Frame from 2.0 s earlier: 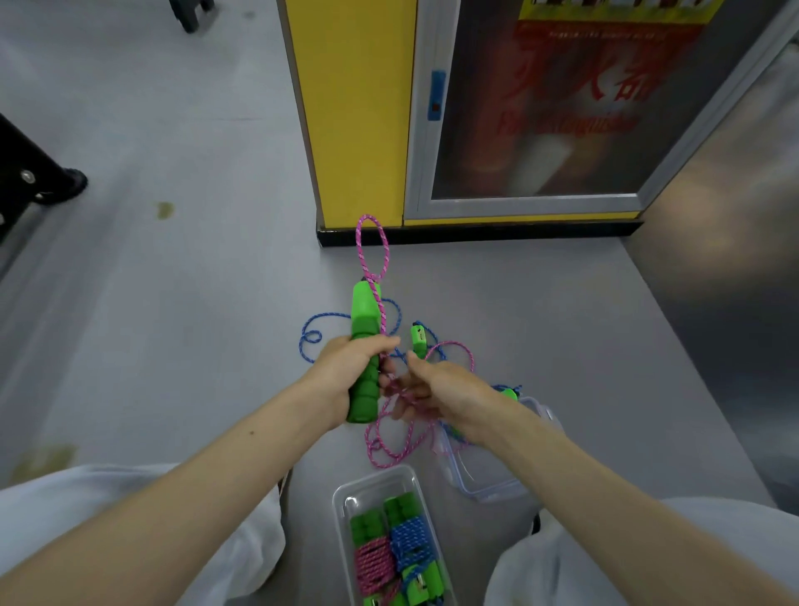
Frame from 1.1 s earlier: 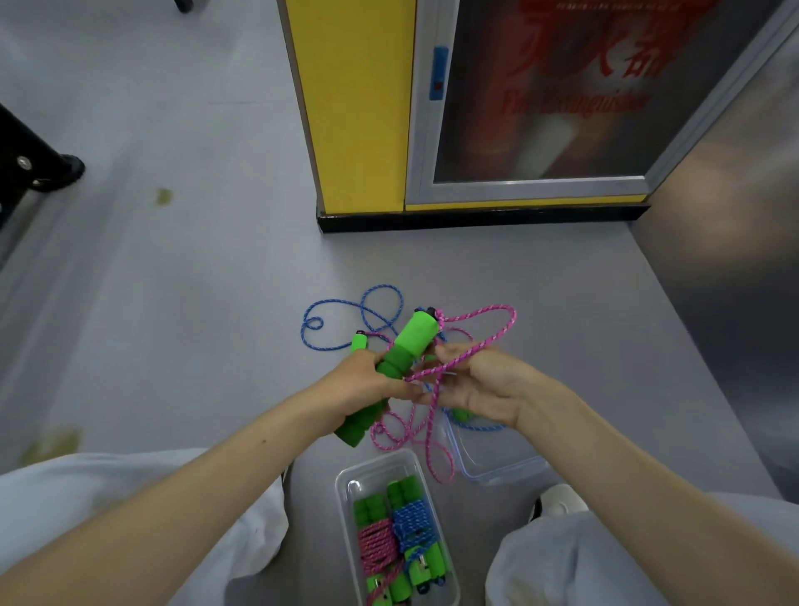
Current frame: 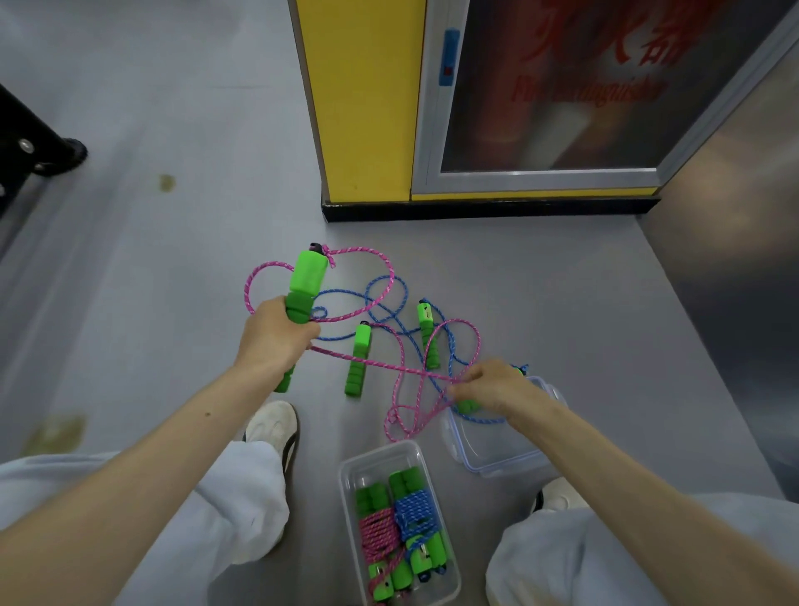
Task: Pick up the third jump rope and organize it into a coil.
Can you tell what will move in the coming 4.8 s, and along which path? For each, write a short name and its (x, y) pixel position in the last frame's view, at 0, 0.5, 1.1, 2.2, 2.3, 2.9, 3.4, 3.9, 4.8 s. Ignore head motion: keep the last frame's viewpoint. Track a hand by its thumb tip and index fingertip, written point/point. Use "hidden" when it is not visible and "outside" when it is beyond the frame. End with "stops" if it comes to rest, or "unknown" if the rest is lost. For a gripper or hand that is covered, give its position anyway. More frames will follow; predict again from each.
pink jump rope with green handles: (350, 331) (401, 356) (375, 324) (406, 346) (406, 346) (357, 322) (360, 325) (414, 339) (341, 316)
left hand: (312, 330)/(310, 325) (400, 393)/(398, 379) (395, 322)/(389, 325) (435, 368)/(414, 366) (426, 376)/(409, 367) (361, 332)/(349, 331) (342, 337)/(334, 337) (423, 371)/(416, 361) (335, 326)/(329, 323)
right hand: (447, 396)/(458, 405) (432, 334)/(421, 339) (396, 427)/(375, 392) (409, 364)/(408, 353) (408, 362)/(402, 346) (419, 373)/(426, 380) (439, 356)/(437, 368) (432, 344)/(430, 339) (450, 410)/(456, 416)

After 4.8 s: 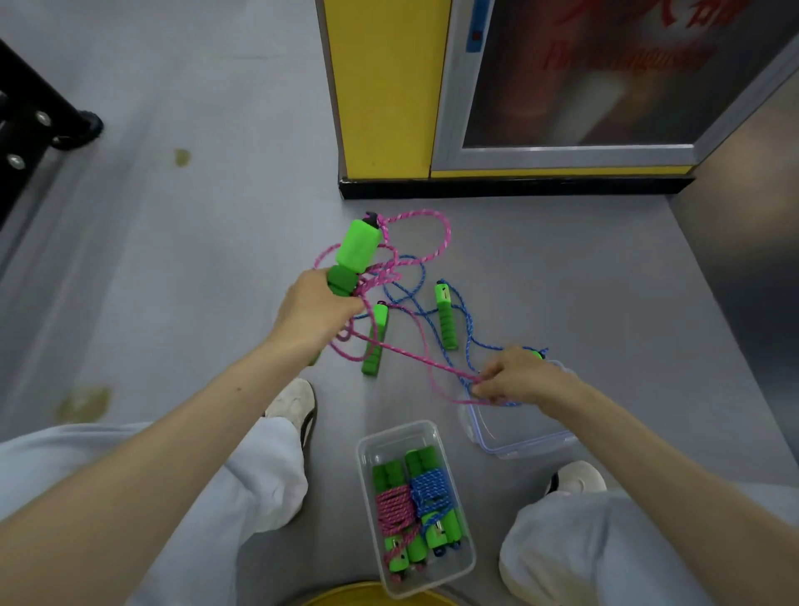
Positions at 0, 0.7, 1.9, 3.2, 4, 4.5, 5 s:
pink jump rope with green handles: (365, 294) (452, 322) (332, 282) (430, 298) (454, 332) (454, 351) (459, 344)
left hand: (359, 304)/(353, 300) (438, 359)/(443, 343) (330, 269)/(321, 269) (438, 291)/(440, 291) (455, 335)/(443, 313) (465, 343)/(457, 312) (476, 374)/(476, 370)
right hand: (473, 392)/(480, 398) (493, 313)/(484, 314) (453, 377)/(466, 393) (437, 383)/(436, 361) (468, 287)/(443, 298) (444, 324)/(430, 323) (459, 300)/(443, 302)

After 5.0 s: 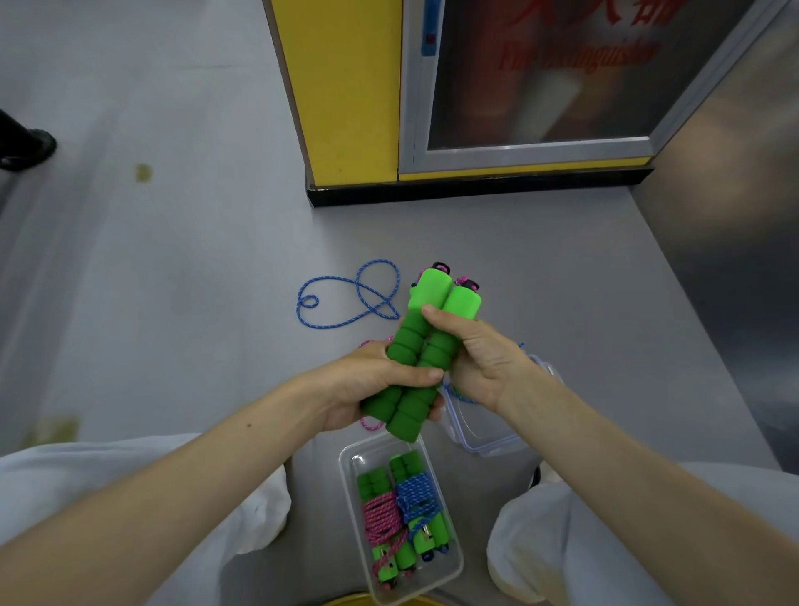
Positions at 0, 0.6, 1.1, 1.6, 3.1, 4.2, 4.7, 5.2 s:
pink jump rope with green handles: (424, 350) (417, 346) (412, 349) (405, 332) (369, 308) (415, 316) stops
left hand: (441, 380)/(442, 375) (428, 390)/(433, 385) (422, 387)/(430, 382) (414, 365)/(424, 366) (392, 331)/(387, 326) (414, 339)/(387, 271) (419, 314)/(428, 311) (428, 345)/(434, 310)
right hand: (420, 306)/(408, 308) (462, 277)/(444, 273) (453, 299)/(450, 298) (438, 307)/(437, 288) (418, 326)/(419, 321) (410, 290)/(413, 328) (432, 282)/(422, 315) (439, 280)/(408, 310)

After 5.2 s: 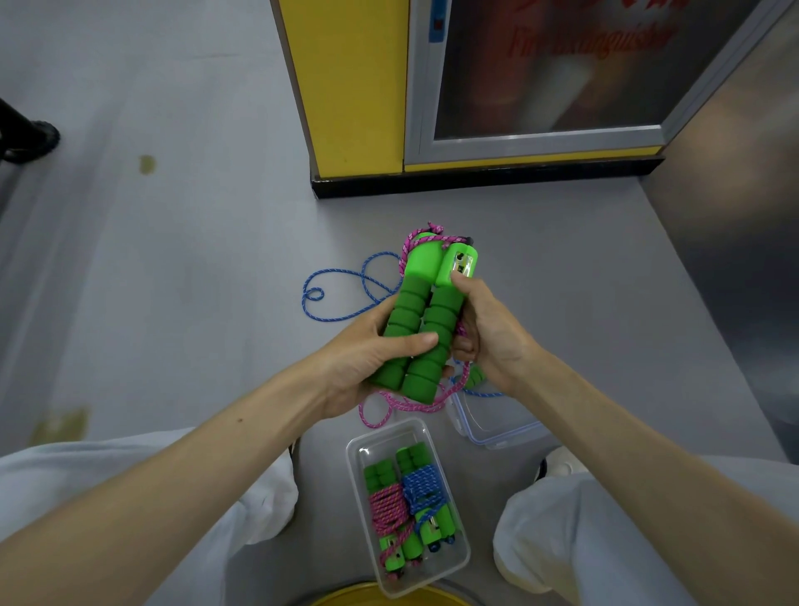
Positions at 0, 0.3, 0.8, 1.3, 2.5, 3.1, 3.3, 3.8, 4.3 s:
pink jump rope with green handles: (426, 315) (430, 318) (427, 319) (402, 310) (444, 308) (431, 301) (413, 302) (404, 296) (411, 300)
left hand: (439, 338)/(444, 303) (441, 348)/(443, 308) (434, 350)/(436, 308) (405, 343)/(403, 301) (449, 344)/(434, 286) (433, 339)/(437, 329) (420, 341)/(411, 321) (394, 323)/(378, 307) (350, 348)/(372, 290)
right hand: (449, 273)/(416, 304) (464, 263)/(433, 304) (458, 267)/(430, 307) (449, 314)/(444, 333) (459, 279)/(462, 318) (458, 275)/(438, 303) (447, 282)/(443, 325) (429, 321)/(426, 340) (430, 317)/(410, 330)

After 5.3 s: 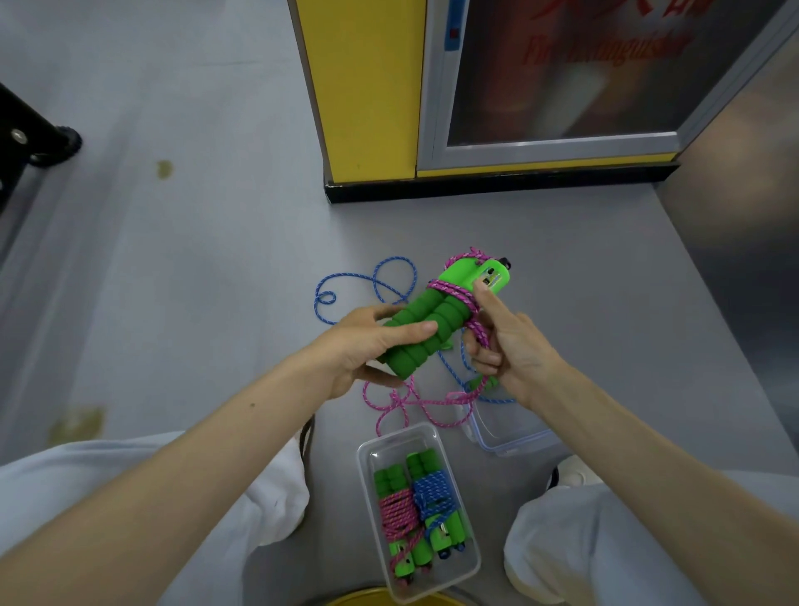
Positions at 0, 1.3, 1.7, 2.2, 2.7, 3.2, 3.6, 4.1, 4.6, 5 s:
pink jump rope with green handles: (439, 310) (413, 298) (431, 310) (446, 312) (445, 313) (450, 315) (445, 304) (435, 300) (422, 290) (429, 266)
left hand: (437, 328)/(421, 316) (412, 320)/(375, 319) (400, 353)/(389, 323) (420, 357)/(420, 293) (447, 313)/(423, 308) (462, 337)/(460, 328) (455, 330)/(450, 313) (438, 324)/(441, 311) (422, 316)/(416, 294) (426, 304)/(422, 270)
right hand: (472, 282)/(463, 327) (432, 344)/(427, 359) (442, 332)/(424, 350) (450, 295)/(449, 338) (446, 307)/(460, 332) (468, 281)/(435, 327) (475, 274)/(425, 320) (455, 323)/(454, 326) (458, 315)/(445, 332) (489, 309)/(470, 302)

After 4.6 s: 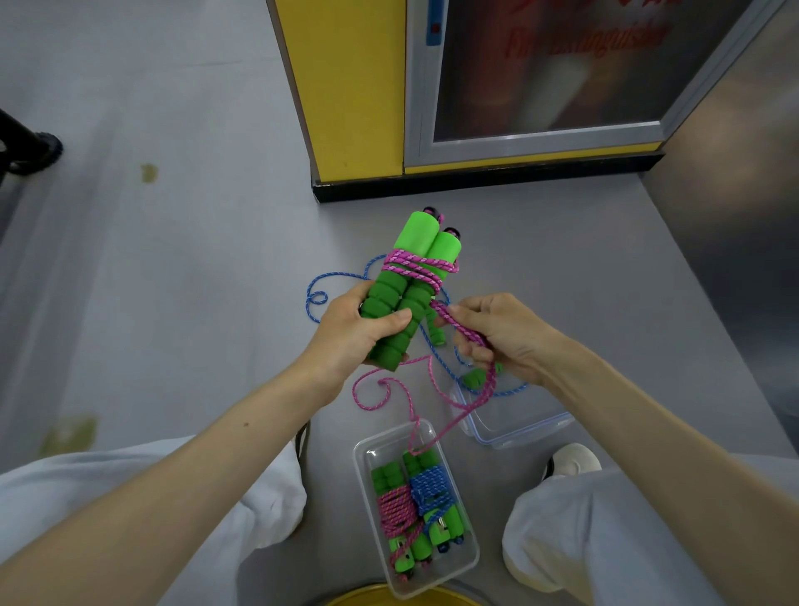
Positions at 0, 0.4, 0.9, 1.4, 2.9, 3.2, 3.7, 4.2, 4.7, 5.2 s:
pink jump rope with green handles: (409, 287) (415, 262) (417, 288) (429, 300) (401, 290) (415, 298) (425, 302) (449, 290) (427, 283) (413, 297)
left hand: (410, 313)/(404, 291) (413, 300)/(408, 267) (413, 318)/(401, 283) (407, 345)/(405, 286) (413, 323)/(375, 303) (407, 329)/(378, 308) (392, 358)/(387, 333) (446, 318)/(424, 290) (423, 317)/(405, 285) (422, 326)/(386, 293)
right hand: (447, 310)/(435, 328) (477, 304)/(458, 297) (437, 315)/(430, 335) (442, 322)/(423, 333) (433, 332)/(423, 338) (427, 323)/(421, 349) (424, 310)/(427, 344) (454, 281)/(459, 319) (441, 295)/(430, 333) (424, 339)/(419, 362)

